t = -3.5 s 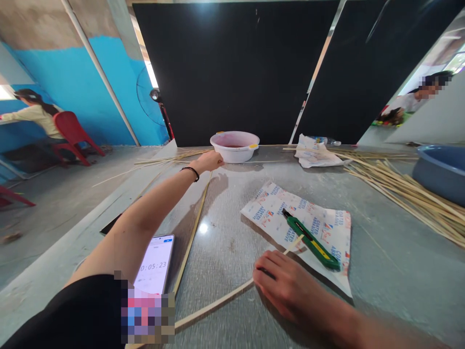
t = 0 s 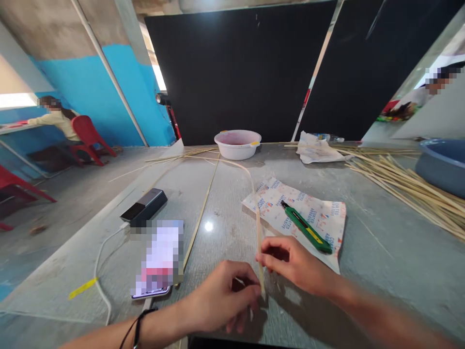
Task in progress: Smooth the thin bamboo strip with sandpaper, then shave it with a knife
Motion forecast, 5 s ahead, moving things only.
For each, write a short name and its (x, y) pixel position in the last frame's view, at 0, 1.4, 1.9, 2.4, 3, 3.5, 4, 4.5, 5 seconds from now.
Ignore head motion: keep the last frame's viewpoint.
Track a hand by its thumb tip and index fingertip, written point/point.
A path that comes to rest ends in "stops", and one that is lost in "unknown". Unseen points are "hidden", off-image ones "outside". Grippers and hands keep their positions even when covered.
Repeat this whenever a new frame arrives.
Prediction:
long bamboo strip: (243, 169) (201, 206) (207, 217) (208, 217) (201, 220) (201, 223) (202, 224) (206, 226) (208, 229)
green utility knife: (307, 229) (272, 282) (264, 294) (263, 294) (264, 297) (264, 298) (263, 300) (265, 310) (267, 309)
left hand: (271, 291)/(258, 297) (238, 265)/(238, 272) (244, 275)/(245, 285) (244, 278)/(246, 289) (249, 289)/(246, 294) (247, 291)/(245, 293) (247, 293)/(246, 295) (255, 307)/(255, 306) (254, 305)/(253, 313)
right hand: (252, 257)/(263, 266) (264, 291)/(266, 284) (262, 310)/(262, 297) (262, 310)/(262, 297) (263, 312)/(263, 300) (265, 314)/(263, 301) (265, 316)/(262, 302) (268, 331)/(262, 317) (269, 328)/(268, 314)

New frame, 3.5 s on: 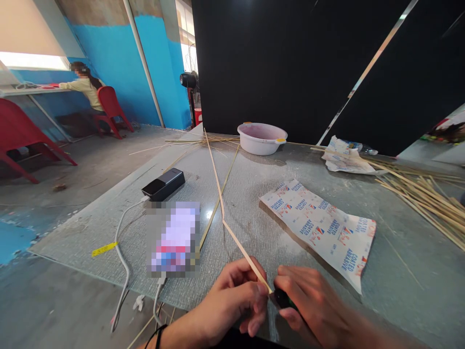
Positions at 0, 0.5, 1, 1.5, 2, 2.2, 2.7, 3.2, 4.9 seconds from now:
long bamboo strip: (223, 211) (223, 212) (228, 215) (229, 218) (242, 222) (242, 221) (241, 229) (241, 229) (255, 230)
green utility knife: (284, 300) (283, 301) (287, 311) (288, 311) (291, 309) (292, 310) (291, 312) (288, 308) (301, 279)
left hand: (268, 288)/(262, 290) (267, 290)/(263, 291) (276, 307)/(273, 305) (275, 304)/(270, 311) (292, 334)/(281, 330) (293, 337)/(282, 330) outside/(280, 343) outside outside
right hand: (286, 316)/(277, 301) (285, 317)/(275, 302) (292, 335)/(276, 316) (293, 332)/(282, 315) (298, 332)/(283, 314) (299, 330)/(286, 318) (295, 335)/(285, 319) (293, 325)/(281, 314) (300, 287)/(291, 282)

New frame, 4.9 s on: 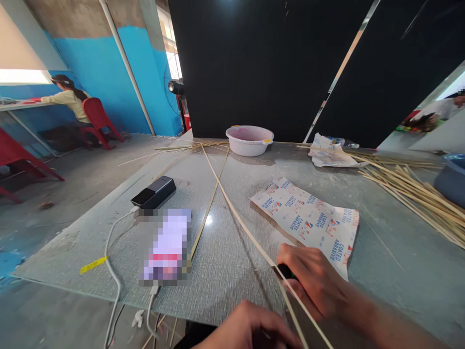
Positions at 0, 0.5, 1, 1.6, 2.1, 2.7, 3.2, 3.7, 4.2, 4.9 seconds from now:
long bamboo strip: (246, 231) (241, 234) (236, 240) (237, 238) (234, 240) (239, 243) (238, 245) (250, 233) (263, 218) (243, 200)
green utility knife: (287, 272) (274, 286) (282, 305) (282, 311) (284, 312) (286, 311) (279, 292) (281, 272) (282, 231) (300, 177)
left hand: outside/(296, 348) (271, 296)/(272, 319) (261, 318)/(272, 328) (262, 300)/(264, 305) (266, 300)/(266, 317) (279, 320)/(272, 331) (287, 327)/(277, 339) (274, 291)/(271, 306) (320, 344)/(304, 348) (217, 241)/(203, 259)
right hand: (287, 280)/(281, 278) (274, 301)/(273, 299) (285, 319)/(279, 330) (288, 332)/(271, 329) (291, 333)/(275, 333) (290, 334)/(278, 325) (282, 309)/(281, 316) (270, 282)/(276, 283) (280, 238)/(276, 243) (288, 182)/(284, 175)

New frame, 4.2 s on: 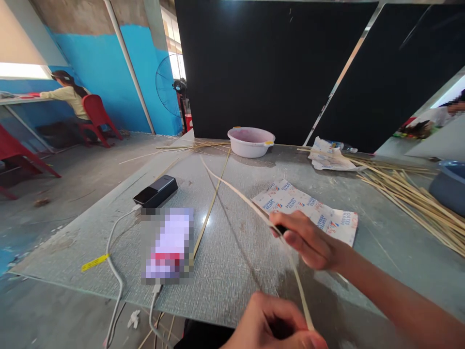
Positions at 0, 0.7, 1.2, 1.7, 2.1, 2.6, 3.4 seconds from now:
long bamboo strip: (265, 219) (247, 201) (233, 251) (256, 256) (263, 247) (248, 261) (244, 283)
green utility knife: (285, 232) (303, 179) (297, 222) (284, 253) (309, 223) (297, 234) (323, 203)
left hand: (323, 343)/(305, 348) (221, 241)/(206, 259) (153, 338)/(145, 334) (251, 261)/(240, 273) (237, 300)/(214, 328) (185, 346)/(192, 326) (236, 312)/(212, 335)
right hand: (284, 239)/(278, 244) (291, 185)/(287, 178) (290, 223)/(287, 212) (277, 259)/(271, 244) (299, 225)/(298, 212) (289, 239)/(285, 224) (315, 202)/(314, 194)

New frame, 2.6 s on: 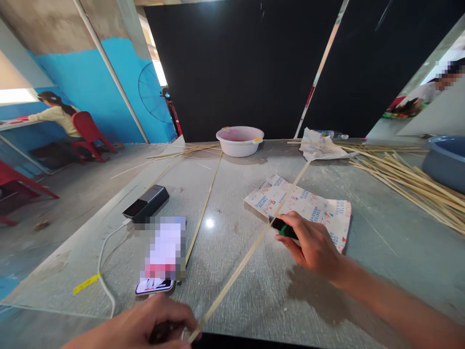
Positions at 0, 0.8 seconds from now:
long bamboo strip: (243, 262) (237, 285)
green utility knife: (286, 230) (313, 195)
left hand: outside/(191, 335) (227, 317)/(208, 343)
right hand: (279, 236)/(274, 221) (306, 194)/(305, 186)

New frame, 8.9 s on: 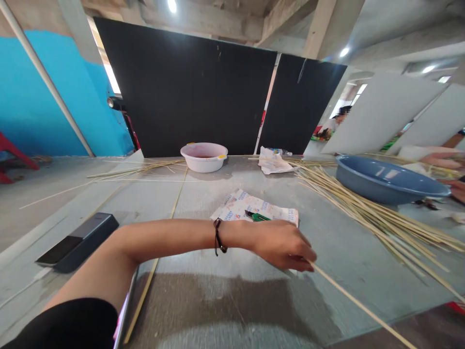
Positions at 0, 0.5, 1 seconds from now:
long bamboo strip: (341, 290) (252, 276) (246, 265)
left hand: (312, 277)/(300, 271) (214, 273)/(211, 287) (211, 294)/(210, 300)

